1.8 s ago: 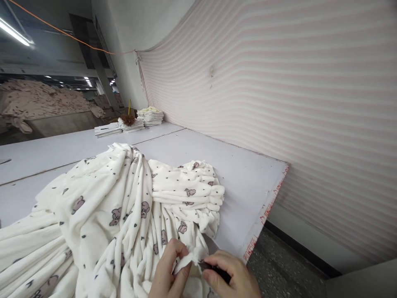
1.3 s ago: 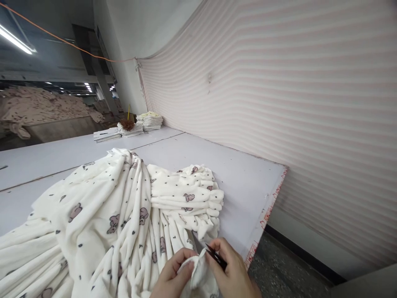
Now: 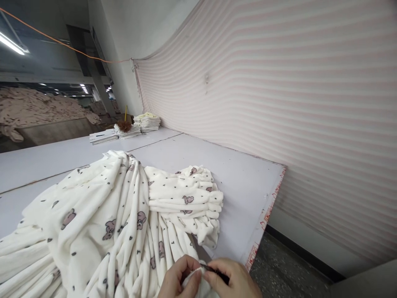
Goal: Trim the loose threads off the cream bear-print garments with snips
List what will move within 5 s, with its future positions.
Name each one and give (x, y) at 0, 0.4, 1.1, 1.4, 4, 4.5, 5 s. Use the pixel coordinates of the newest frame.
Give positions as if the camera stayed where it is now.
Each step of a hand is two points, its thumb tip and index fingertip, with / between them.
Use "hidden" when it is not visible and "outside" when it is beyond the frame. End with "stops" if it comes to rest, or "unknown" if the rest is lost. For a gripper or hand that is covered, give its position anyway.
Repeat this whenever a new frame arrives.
black thread snips: (217, 273) (219, 259) (214, 232) (221, 234) (205, 259) (210, 256) (218, 224)
cream bear-print garment: hidden hidden (190, 236) (191, 238) (184, 249) (186, 252) (186, 246)
right hand: (207, 273)/(204, 277) (211, 257)/(207, 249) (206, 227)/(205, 229) (212, 231)/(207, 224) (195, 253)/(192, 249) (198, 258)/(197, 248) (216, 223)/(213, 209)

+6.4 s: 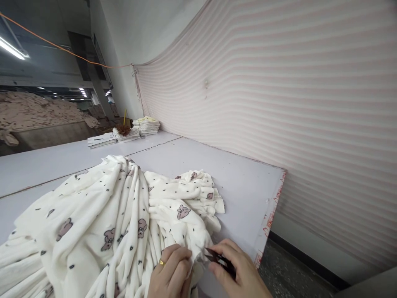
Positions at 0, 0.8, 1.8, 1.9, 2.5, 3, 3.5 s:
black thread snips: (220, 261) (214, 263) (208, 246) (207, 245) (212, 253) (201, 260) (205, 258)
left hand: (184, 263)/(192, 272) (184, 266)/(193, 274) (193, 250)/(194, 250) (192, 248)/(192, 254) (190, 245)/(193, 246) (195, 250)/(196, 254) (190, 248)/(191, 251)
right hand: (212, 265)/(207, 255) (208, 266)/(203, 266) (201, 240)/(197, 245) (200, 241)/(198, 242) (201, 253)/(200, 247) (199, 257)/(192, 252) (198, 258)/(193, 246)

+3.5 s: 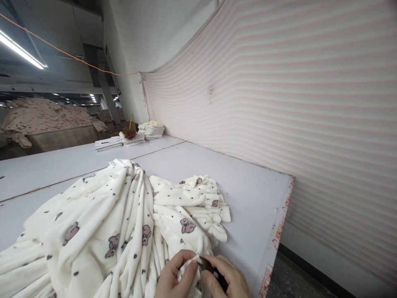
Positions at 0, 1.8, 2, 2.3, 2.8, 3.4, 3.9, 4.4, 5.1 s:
black thread snips: (212, 271) (217, 254) (221, 252) (218, 259) (213, 272) (212, 265) (206, 260) (197, 263) (205, 258)
cream bear-print garment: hidden (191, 239) (191, 242) (188, 245) (186, 245) (186, 253) (184, 255) stops
left hand: (196, 258)/(197, 262) (188, 260)/(191, 261) unknown
right hand: (205, 270)/(200, 256) (218, 258)/(211, 244) (212, 249)/(210, 254) (212, 262)/(208, 259) (208, 271)/(200, 269) (201, 258)/(197, 248) (200, 256)/(192, 252) (197, 262)/(188, 258) (194, 256)/(188, 255)

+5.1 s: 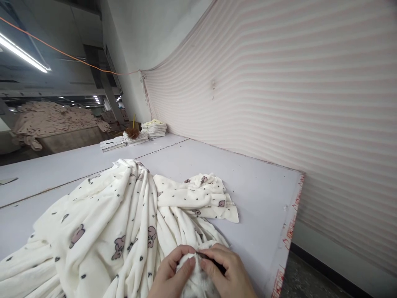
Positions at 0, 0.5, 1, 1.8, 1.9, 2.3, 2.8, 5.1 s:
black thread snips: (212, 262) (223, 238) (232, 226) (215, 255) (218, 253) (226, 240) (211, 248) (229, 263)
cream bear-print garment: hidden (204, 236) (205, 236) (198, 232) (198, 231) (198, 235) (192, 232) (197, 241)
right hand: (201, 259)/(195, 258) (225, 238)/(223, 237) (220, 222)/(222, 231) (217, 258)/(210, 249) (217, 256)/(211, 250) (219, 238)/(214, 236) (203, 246)/(201, 241) (222, 262)/(214, 257)

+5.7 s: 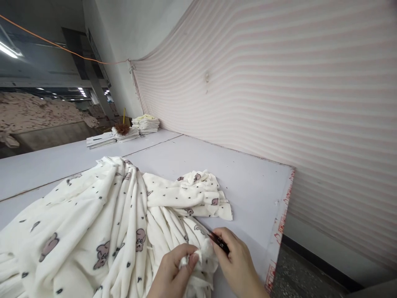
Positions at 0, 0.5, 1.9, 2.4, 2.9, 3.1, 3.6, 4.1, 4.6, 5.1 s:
black thread snips: (219, 243) (203, 263) (225, 217) (238, 227) (259, 245) (257, 263) (261, 238) (269, 275) (259, 260) outside
cream bear-print garment: (192, 247) (187, 246) (132, 241) hidden hidden hidden hidden hidden hidden hidden
cream bear-print garment: (183, 195) (183, 195) (187, 197) (190, 218) (208, 224) (209, 225) (210, 230) (209, 238) (212, 250) (215, 257)
left hand: (198, 253)/(201, 262) (197, 254)/(198, 262) (115, 225)/(116, 218) (173, 230)/(178, 229) unknown
right hand: (215, 246)/(211, 245) (207, 263)/(197, 257) (215, 210)/(214, 212) (232, 224)/(223, 218) (249, 242)/(244, 240) (255, 261)/(249, 257) (248, 233)/(248, 245) (257, 266)/(246, 238) (247, 257)/(241, 260) outside/(255, 296)

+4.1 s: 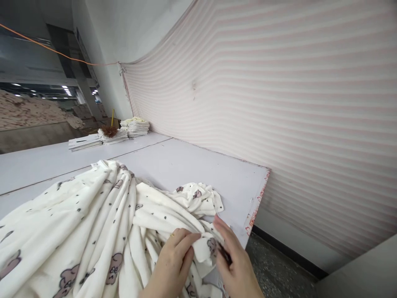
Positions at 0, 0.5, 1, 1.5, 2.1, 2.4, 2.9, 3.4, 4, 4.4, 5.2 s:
black thread snips: (224, 252) (220, 242) (217, 277) (216, 275) (205, 267) (209, 260) (209, 257) (211, 262) (209, 257) (208, 256) (212, 269)
cream bear-print garment: (179, 227) (180, 237) (181, 242) (180, 241) (177, 237) (177, 236) (177, 237) (178, 236) (180, 235) (179, 235) (181, 239)
left hand: (190, 242)/(200, 234) (187, 274)/(195, 262) (180, 276)/(194, 273) (179, 275)/(191, 271) (190, 267)/(194, 266) (193, 256)/(197, 262) (191, 253)/(194, 254) (191, 251)/(193, 251) (196, 253)/(196, 254) (195, 255)/(195, 254) (200, 259)/(201, 267)
right hand: (216, 247)/(210, 225) (210, 241)/(206, 245) (218, 283)/(211, 270) (215, 282)/(208, 270) (200, 269)/(195, 261) (200, 256)/(197, 252) (205, 256)/(198, 249) (203, 260)/(196, 246) (203, 256)/(197, 243) (199, 254)/(196, 254) (206, 272)/(201, 256)

